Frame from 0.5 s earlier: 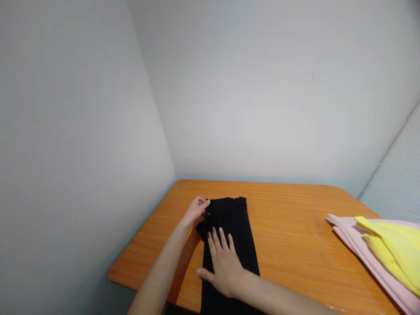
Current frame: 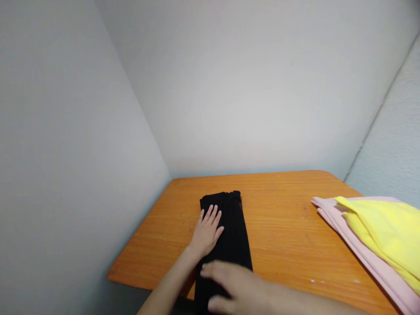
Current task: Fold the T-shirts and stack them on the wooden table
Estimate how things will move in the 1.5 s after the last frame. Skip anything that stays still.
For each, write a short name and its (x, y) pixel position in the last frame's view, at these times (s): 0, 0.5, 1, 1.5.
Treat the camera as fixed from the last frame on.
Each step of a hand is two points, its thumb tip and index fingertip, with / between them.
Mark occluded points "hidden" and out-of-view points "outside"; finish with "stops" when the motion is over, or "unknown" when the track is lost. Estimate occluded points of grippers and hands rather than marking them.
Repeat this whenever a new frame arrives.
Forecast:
black printed T-shirt: (224, 248) (224, 248) (237, 275) (242, 265)
left hand: (223, 230)/(223, 215) (212, 249)/(217, 230) (201, 312)/(222, 300) (217, 257)/(212, 268)
right hand: (211, 288)/(201, 269) (232, 222)/(231, 211) outside/(258, 306) (261, 265)/(273, 267)

